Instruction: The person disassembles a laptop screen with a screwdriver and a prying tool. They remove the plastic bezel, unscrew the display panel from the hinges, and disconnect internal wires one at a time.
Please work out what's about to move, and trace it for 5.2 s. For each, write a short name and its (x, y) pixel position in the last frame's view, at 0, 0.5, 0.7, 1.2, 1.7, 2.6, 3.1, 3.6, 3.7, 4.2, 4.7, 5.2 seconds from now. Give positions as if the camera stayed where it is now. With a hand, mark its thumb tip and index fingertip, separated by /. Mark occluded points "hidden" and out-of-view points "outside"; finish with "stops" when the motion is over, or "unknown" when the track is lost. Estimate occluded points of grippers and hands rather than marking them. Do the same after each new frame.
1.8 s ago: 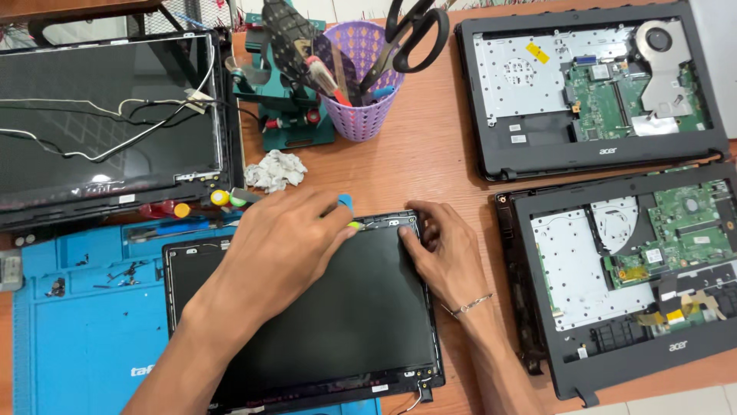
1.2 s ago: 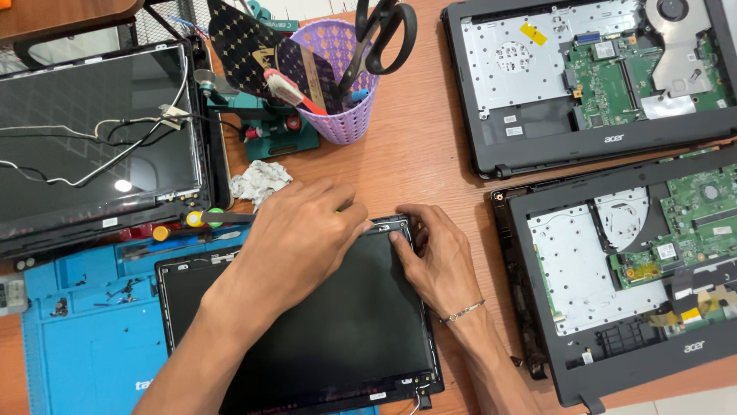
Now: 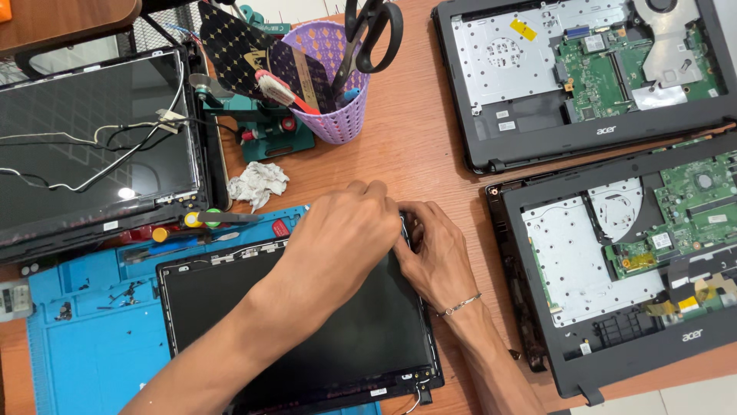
left hand: (358, 233)/(368, 221) (367, 222)/(374, 217) (370, 223)/(381, 215) (358, 231)/(362, 224) (370, 232)/(372, 223) (376, 238)/(382, 221) (379, 233)/(384, 220) (382, 236)/(386, 222) (379, 236)/(383, 221) (381, 234)/(383, 223) (375, 232)/(378, 218) (372, 233)/(375, 219)
right hand: (392, 233)/(398, 208) (391, 233)/(400, 210) (391, 232)/(401, 211) (391, 233)/(397, 207) (398, 238)/(401, 208) (408, 239)/(402, 212) (407, 231)/(405, 213) (413, 236)/(404, 215) (411, 234)/(406, 216) stops

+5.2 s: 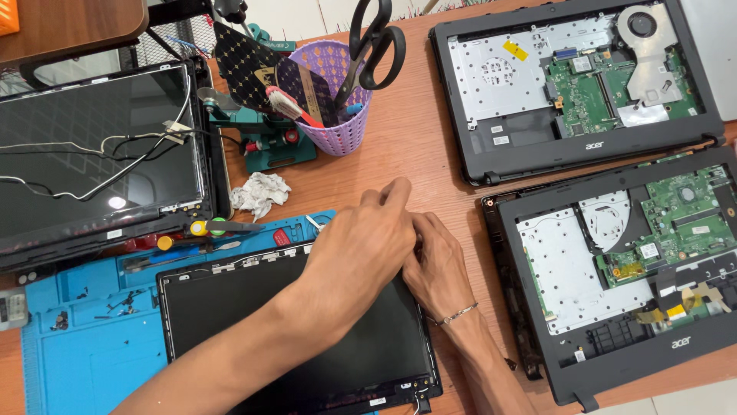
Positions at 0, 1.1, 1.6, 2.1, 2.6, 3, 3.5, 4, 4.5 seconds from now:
lime green screwdriver: hidden hidden (182, 330) (91, 383) (87, 375) (73, 381) (73, 380) (73, 376) (69, 383)
left hand: (372, 240)/(375, 226) (334, 259)/(346, 240) (171, 341)/(163, 333) (86, 392)/(82, 388) (82, 387)/(84, 380) (69, 390)/(66, 383) (70, 385)/(71, 376) (66, 385)/(73, 375) (60, 392)/(65, 386)
right hand: (404, 241)/(401, 221) (398, 238)/(395, 218) (330, 284)/(329, 250) (198, 336)/(185, 309) (149, 329)/(134, 311) (142, 331)/(132, 317) (138, 333)/(122, 318) (145, 332)/(123, 317) (129, 334)/(118, 319)

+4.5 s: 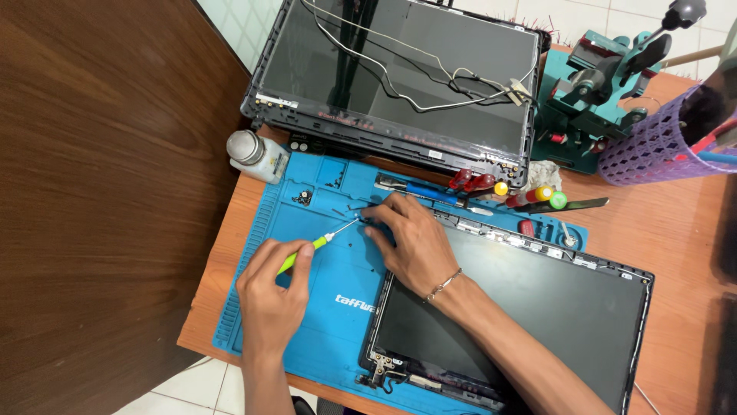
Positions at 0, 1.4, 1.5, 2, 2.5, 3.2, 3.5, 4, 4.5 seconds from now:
lime green screwdriver: (314, 244) (371, 276) (377, 280) (402, 282) (386, 272) (356, 271) (366, 269) (369, 267) (360, 277)
left hand: (309, 248)/(307, 245) (361, 277)/(357, 271) (368, 280)/(364, 274) (397, 290)/(398, 276) (376, 270)/(376, 273) (336, 273)/(361, 270) (343, 272)/(365, 280) (347, 269)/(370, 269) (348, 277)/(358, 272)
right hand: (368, 233)/(366, 215) (425, 269)/(418, 258) (433, 272)/(425, 260) (453, 283)/(447, 267) (626, 309)/(661, 275) (654, 339)/(666, 308) (649, 344)/(670, 311) (647, 339)/(673, 305) (624, 332)/(668, 299)

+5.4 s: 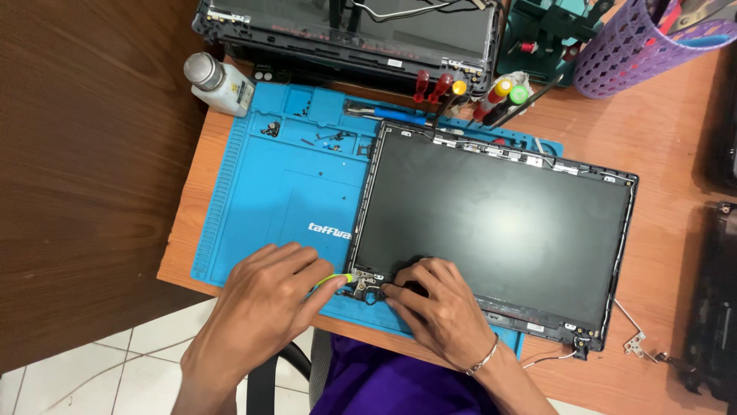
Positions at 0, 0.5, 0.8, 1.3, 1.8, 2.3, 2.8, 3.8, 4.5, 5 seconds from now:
lime green screwdriver: (342, 279) (367, 261) (419, 272) (573, 321) (600, 328) hidden hidden hidden hidden hidden
left hand: (337, 284)/(320, 283) (353, 262)/(346, 251) (406, 274)/(399, 262) (569, 327)/(551, 314) (597, 339)/(568, 325) (613, 361)/(625, 343) (591, 342)/(585, 327) (600, 345)/(596, 327) (605, 353)/(605, 333) (618, 370)/(612, 349)
right hand: (391, 305)/(388, 289) (460, 311)/(452, 294) (604, 333)/(598, 300) (597, 339)/(610, 304) (597, 338)/(610, 305) (602, 338)/(618, 303) (607, 341)/(618, 303) stops

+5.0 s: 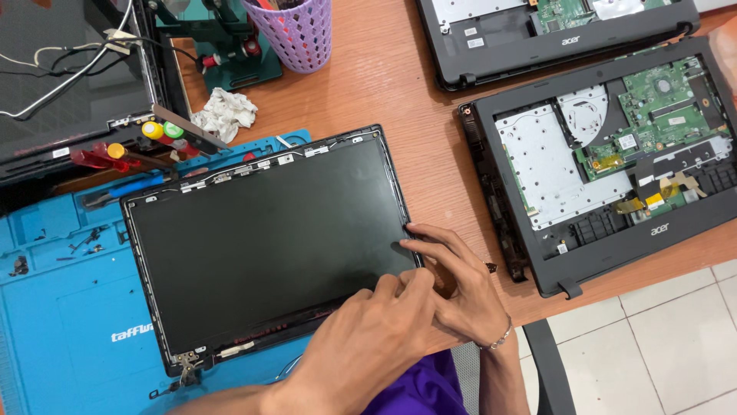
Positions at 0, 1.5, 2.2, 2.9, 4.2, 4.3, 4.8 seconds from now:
lime green screwdriver: hidden (112, 338) (87, 351) (80, 342) (36, 341) (35, 341) (29, 347)
left hand: (404, 315)/(393, 300) (96, 352)/(119, 350) (70, 368)/(100, 364) (74, 357)/(81, 349) (26, 353)/(30, 348) (25, 354)/(29, 349) (17, 360)/(21, 354)
right hand: (415, 285)/(405, 243) (417, 255)/(415, 227) (440, 224)/(435, 211) (269, 279)/(252, 246) (215, 374)/(172, 377) (218, 374)/(174, 377) (225, 367)/(180, 374)

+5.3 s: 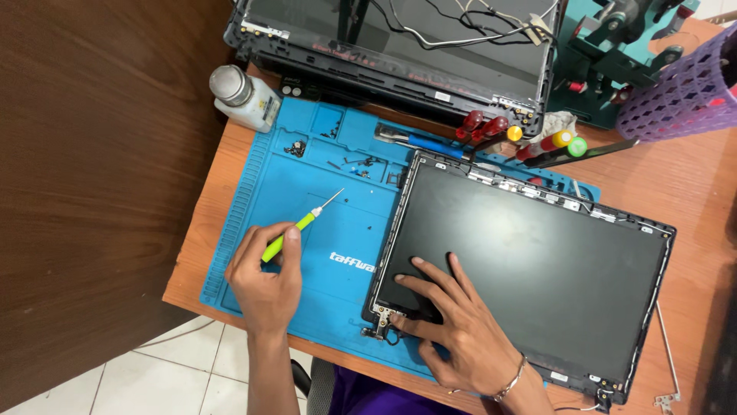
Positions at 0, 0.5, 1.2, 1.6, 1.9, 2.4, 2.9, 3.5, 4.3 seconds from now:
lime green screwdriver: (303, 224) (308, 225) (399, 242) (410, 253) (435, 261) (512, 281) (602, 284) (643, 259) (645, 255)
metal hinge with long thin bracket: (668, 349) (668, 349) (663, 356) (665, 345) (688, 352) (642, 341) (641, 345) (627, 342) (633, 338)
left hand: (292, 230)/(292, 225) (296, 229)/(297, 227) (388, 249)/(384, 247) (400, 258)/(394, 258) (426, 265)/(419, 266) (500, 284)/(492, 279) (590, 288)/(579, 281) (641, 270)/(632, 261) (645, 266)/(638, 260)
right hand: (429, 346)/(396, 330) (441, 320)/(422, 301) (660, 358)/(671, 353) (673, 374)/(682, 373) (681, 375)/(692, 376) (642, 368)/(649, 351) (645, 365)/(640, 347) (627, 361)/(621, 339) (641, 353)/(624, 333)

